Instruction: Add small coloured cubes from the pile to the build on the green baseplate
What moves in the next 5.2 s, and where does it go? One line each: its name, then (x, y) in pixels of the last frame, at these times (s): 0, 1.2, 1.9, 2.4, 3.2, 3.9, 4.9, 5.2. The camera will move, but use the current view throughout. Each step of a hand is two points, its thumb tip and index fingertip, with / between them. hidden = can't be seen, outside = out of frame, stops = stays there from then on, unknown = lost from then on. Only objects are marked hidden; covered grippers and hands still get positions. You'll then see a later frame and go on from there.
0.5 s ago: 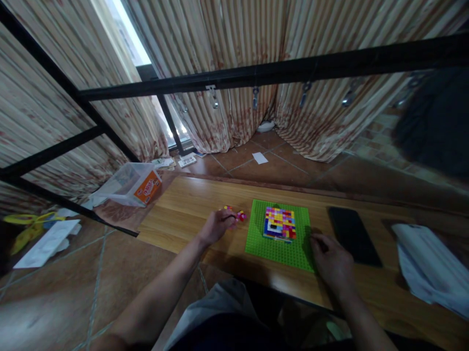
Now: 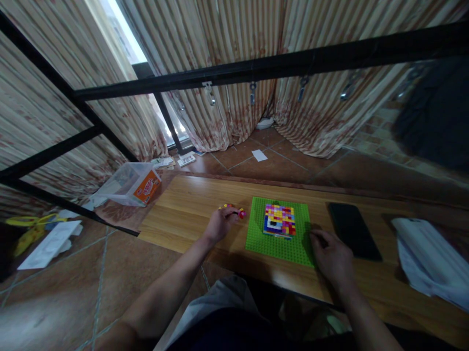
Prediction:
small coloured cube: (237, 214) (265, 218) (281, 220) (279, 220) (280, 220) hidden hidden hidden
small coloured cube: hidden hidden hidden hidden hidden hidden (261, 226) (272, 226)
left hand: (239, 215)/(242, 216) (265, 223)/(267, 218) (278, 230)/(284, 229) (275, 229)/(277, 227) (276, 229)/(277, 232) (252, 229)/(257, 225) (260, 230)/(264, 231) (271, 229)/(274, 231)

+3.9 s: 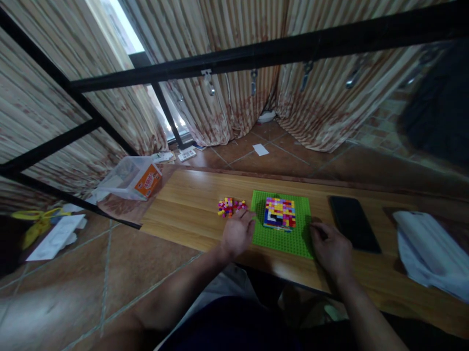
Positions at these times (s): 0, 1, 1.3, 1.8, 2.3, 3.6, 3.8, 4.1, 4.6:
small coloured cube: hidden (261, 219) (272, 219) (275, 219) (274, 218) hidden hidden hidden hidden
small yellow cube: hidden hidden hidden hidden hidden hidden (243, 215) (267, 217) (271, 214)
left hand: (253, 222)/(257, 218) (260, 222)/(264, 224) (271, 221)/(274, 224) (275, 219)/(277, 220) (274, 219)/(273, 219) (231, 218)/(234, 219) (241, 220)/(245, 221) (265, 221)/(270, 222) (269, 221)/(273, 213)

